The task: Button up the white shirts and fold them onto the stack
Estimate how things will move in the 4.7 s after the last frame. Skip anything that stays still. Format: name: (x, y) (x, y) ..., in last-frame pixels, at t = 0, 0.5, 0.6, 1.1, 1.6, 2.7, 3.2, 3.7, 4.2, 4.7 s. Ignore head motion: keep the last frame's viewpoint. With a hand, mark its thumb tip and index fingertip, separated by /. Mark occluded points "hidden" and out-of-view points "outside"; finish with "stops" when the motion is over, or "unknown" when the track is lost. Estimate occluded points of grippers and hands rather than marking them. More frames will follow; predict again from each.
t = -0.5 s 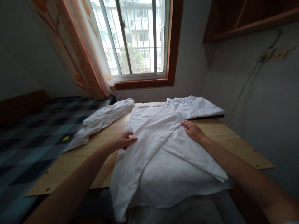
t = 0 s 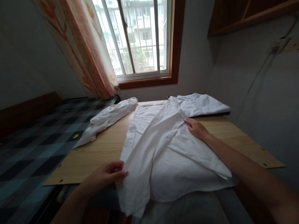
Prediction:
white collared shirt: (164, 144) (163, 146) (163, 146) (162, 146) (160, 144) (159, 138) (160, 138) (160, 139) (162, 142) (162, 143)
left hand: (130, 170)/(123, 175) (128, 160)/(125, 159) (125, 164)/(123, 161) (122, 170)/(120, 169) (156, 132)/(159, 131) (157, 137)/(160, 127) (159, 138)/(162, 129) (162, 141)/(164, 129) (163, 139)/(164, 129) (163, 137)/(163, 128)
right hand: (188, 125)/(183, 121) (188, 125)/(183, 121) (188, 125)/(183, 121) (189, 125)/(183, 120) (173, 116)/(170, 114) (174, 99)/(175, 101) (175, 102)/(176, 104) (166, 113)/(164, 111) (173, 116)/(172, 114) (211, 139)/(216, 141)

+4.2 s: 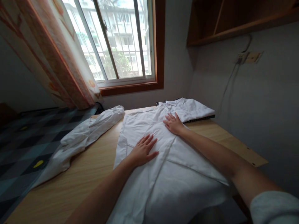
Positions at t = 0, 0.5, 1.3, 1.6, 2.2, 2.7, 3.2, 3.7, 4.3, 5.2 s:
white collared shirt: (156, 156) (157, 156) (160, 157) (159, 158) (157, 159) (157, 159) (157, 160) (156, 160) (157, 158) (160, 162)
left hand: (158, 153)/(157, 140) (158, 150)/(156, 139) (196, 175)/(197, 154) (202, 172)/(202, 168) (186, 173)/(190, 171) (167, 145)/(166, 140) (176, 169)/(187, 163) (182, 174)/(194, 166) (182, 174)/(194, 166) (185, 170)/(195, 161)
right hand: (166, 125)/(163, 122) (205, 145)/(210, 147) (206, 150)/(208, 153) (218, 157)/(211, 158) (210, 166)/(201, 160) (201, 175)/(192, 171) (227, 196)/(213, 190) (224, 208)/(208, 197) (229, 201)/(224, 193) (237, 182)/(224, 178)

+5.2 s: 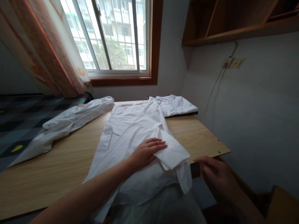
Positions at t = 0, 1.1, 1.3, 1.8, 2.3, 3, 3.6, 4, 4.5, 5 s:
white collared shirt: (139, 148) (139, 145) (140, 145) (140, 145) (138, 146) (139, 142) (139, 143) (140, 142) (139, 145) (142, 144)
left hand: (159, 154)/(168, 147) (153, 159)/(162, 147) (153, 158)/(162, 146) (132, 128)/(137, 126) (119, 120)/(112, 121) (117, 114)/(114, 116) (114, 112)/(110, 112) (131, 123)/(133, 120) (132, 131)/(132, 126) (132, 131)/(134, 127)
right hand: (199, 165)/(191, 162) (164, 116)/(166, 119) (166, 115)/(167, 116) (156, 130)/(165, 133) (164, 139)/(168, 136) (165, 138)/(169, 136) (164, 137)/(168, 135) (163, 140)/(171, 137) (168, 147)/(169, 144) (178, 151)/(175, 148)

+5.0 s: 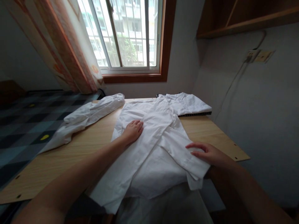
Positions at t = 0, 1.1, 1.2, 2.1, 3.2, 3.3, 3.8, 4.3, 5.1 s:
left hand: (142, 128)/(144, 123) (163, 153)/(160, 153) (162, 155)/(157, 156) (143, 127)/(145, 122) (160, 143)/(160, 131) stops
right hand: (190, 153)/(186, 148) (192, 154)/(187, 152) (194, 155)/(188, 152) (169, 178)/(162, 157) (157, 125)/(155, 120) (156, 122)/(155, 116) (157, 115)/(158, 109) (154, 110)/(157, 105) (157, 100)/(162, 98)

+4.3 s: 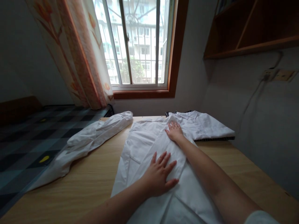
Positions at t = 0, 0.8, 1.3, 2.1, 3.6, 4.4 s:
white collared shirt: (160, 168) (157, 166) (158, 167) (159, 164) (162, 137) (165, 158)
right hand: (166, 129)/(169, 123) (169, 119)/(174, 115) (171, 119)/(172, 120) (171, 122)/(170, 123) (179, 85)/(183, 88) (208, 169)/(200, 168)

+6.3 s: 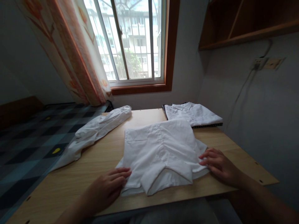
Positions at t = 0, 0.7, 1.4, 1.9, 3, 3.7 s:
white collared shirt: (162, 156) (162, 167) stops
left hand: (122, 185)/(127, 187) (145, 139)/(149, 134) (155, 146)/(152, 135) (151, 142)/(148, 134) (135, 136)/(128, 132) (153, 147)/(153, 139)
right hand: (208, 166)/(201, 166) (167, 138)/(162, 132) (161, 141)/(160, 133) (165, 137)/(166, 131) (184, 132)/(185, 126) (186, 131)/(185, 126)

